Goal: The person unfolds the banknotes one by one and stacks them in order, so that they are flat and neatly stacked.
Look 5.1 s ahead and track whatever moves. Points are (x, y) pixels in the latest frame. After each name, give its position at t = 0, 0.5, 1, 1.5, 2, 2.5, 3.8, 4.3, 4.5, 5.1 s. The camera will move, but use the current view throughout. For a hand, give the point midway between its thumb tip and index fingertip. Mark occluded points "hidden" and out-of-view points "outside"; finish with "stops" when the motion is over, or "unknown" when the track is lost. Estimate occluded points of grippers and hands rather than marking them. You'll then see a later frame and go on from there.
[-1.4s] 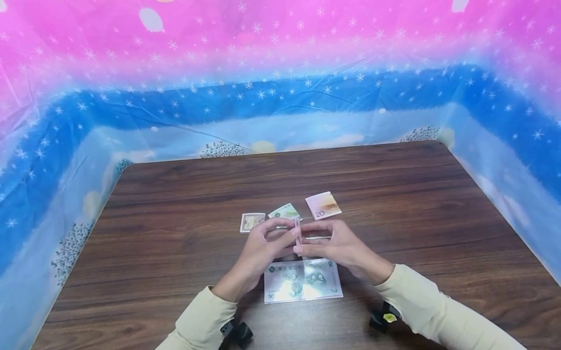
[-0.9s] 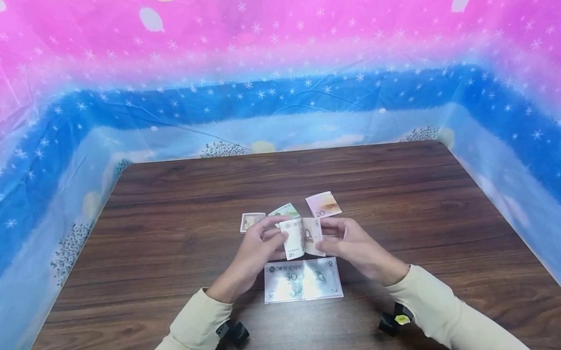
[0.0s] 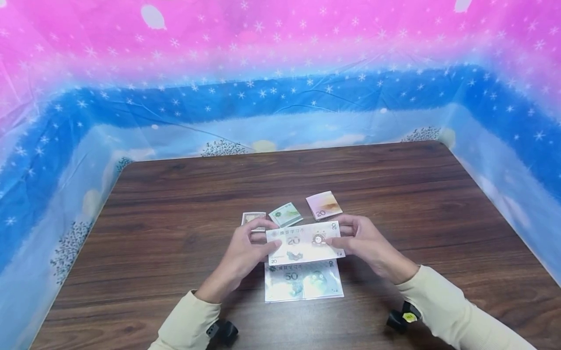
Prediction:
pink 20 banknote: (305, 243) (305, 261) (305, 278) stops
pink 20 banknote: (323, 205) (323, 205) (323, 205) (323, 205) (323, 205) (324, 205) (324, 207) (301, 226) (296, 229) (293, 231)
left hand: (275, 233) (276, 251) (277, 265) (273, 268) (269, 246) (270, 243) (268, 226) (280, 222) stops
right hand: (319, 232) (322, 247) (321, 263) (320, 264) (328, 220) (323, 198) (326, 198) (307, 214) (301, 221) (289, 226)

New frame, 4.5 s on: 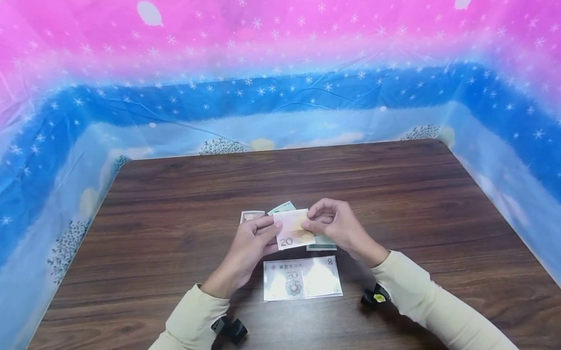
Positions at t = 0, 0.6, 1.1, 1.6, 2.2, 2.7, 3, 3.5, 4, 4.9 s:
pink 20 banknote: (295, 228) (292, 230) (291, 233) (294, 231) (299, 235) (299, 241) (301, 253) (303, 274) stops
left hand: (277, 221) (279, 218) (285, 221) (278, 218) (272, 225) (269, 230) (274, 242) (276, 261) (273, 266) (268, 251)
right hand: (300, 220) (288, 225) (282, 231) (293, 231) (312, 227) (315, 229) (317, 237) (318, 258) (317, 264) (319, 233)

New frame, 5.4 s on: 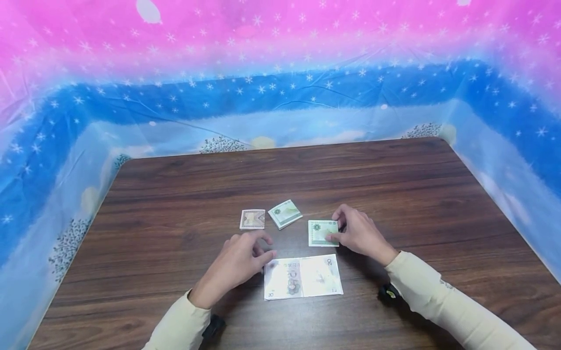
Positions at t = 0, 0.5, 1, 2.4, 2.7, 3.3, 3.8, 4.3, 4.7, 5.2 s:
green 2 banknote: (323, 233) (320, 230) (304, 240) (297, 237) (295, 238) (303, 242) (303, 251) (303, 272) stops
left hand: (270, 245) (276, 229) (285, 229) (290, 225) (285, 226) (277, 232) (277, 243) (278, 263) (277, 266) (274, 247)
right hand: (324, 226) (323, 221) (310, 228) (290, 236) (296, 237) (309, 234) (312, 242) (311, 261) (313, 264) (314, 250)

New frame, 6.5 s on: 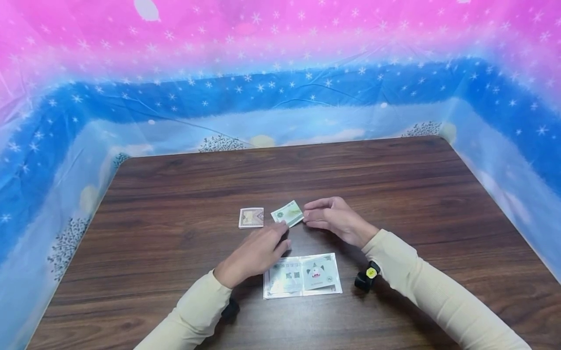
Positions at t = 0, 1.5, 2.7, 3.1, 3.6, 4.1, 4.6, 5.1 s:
green 2 banknote: (288, 214) (289, 224) (296, 233) (300, 238) (299, 257) (301, 274) stops
left hand: (283, 238) (277, 221) (274, 229) (271, 232) (274, 251) (277, 264) (276, 265) (257, 226)
right hand: (299, 211) (293, 226) (302, 231) (307, 235) (311, 247) (311, 259) (313, 262) (310, 240)

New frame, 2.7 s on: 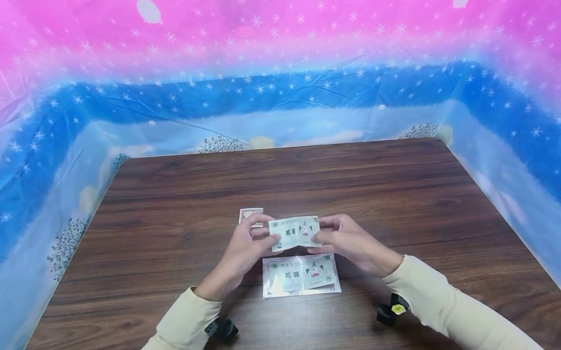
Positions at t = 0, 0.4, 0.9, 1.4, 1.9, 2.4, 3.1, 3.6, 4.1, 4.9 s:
green 2 banknote: (295, 232) (300, 237) (298, 256) (300, 273) stops
small brown banknote: (251, 214) (251, 214) (251, 214) (251, 214) (251, 214) (252, 216) (272, 218) (282, 220) (293, 224) (294, 221)
left hand: (274, 228) (271, 232) (274, 251) (276, 263) (276, 264) (257, 226) (270, 228) (281, 231) (289, 230) (282, 218)
right hand: (301, 231) (307, 235) (310, 246) (311, 259) (313, 262) (310, 240) (297, 219) (293, 217) (295, 220) (298, 219)

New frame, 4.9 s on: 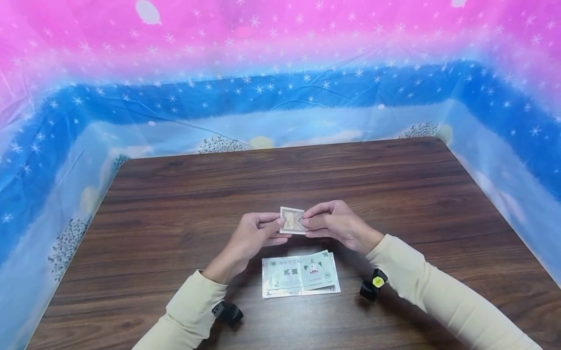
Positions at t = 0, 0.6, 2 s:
small brown banknote: (293, 221) (293, 221) (297, 236)
left hand: (281, 218) (289, 219) (277, 230)
right hand: (297, 219) (288, 225) (305, 228)

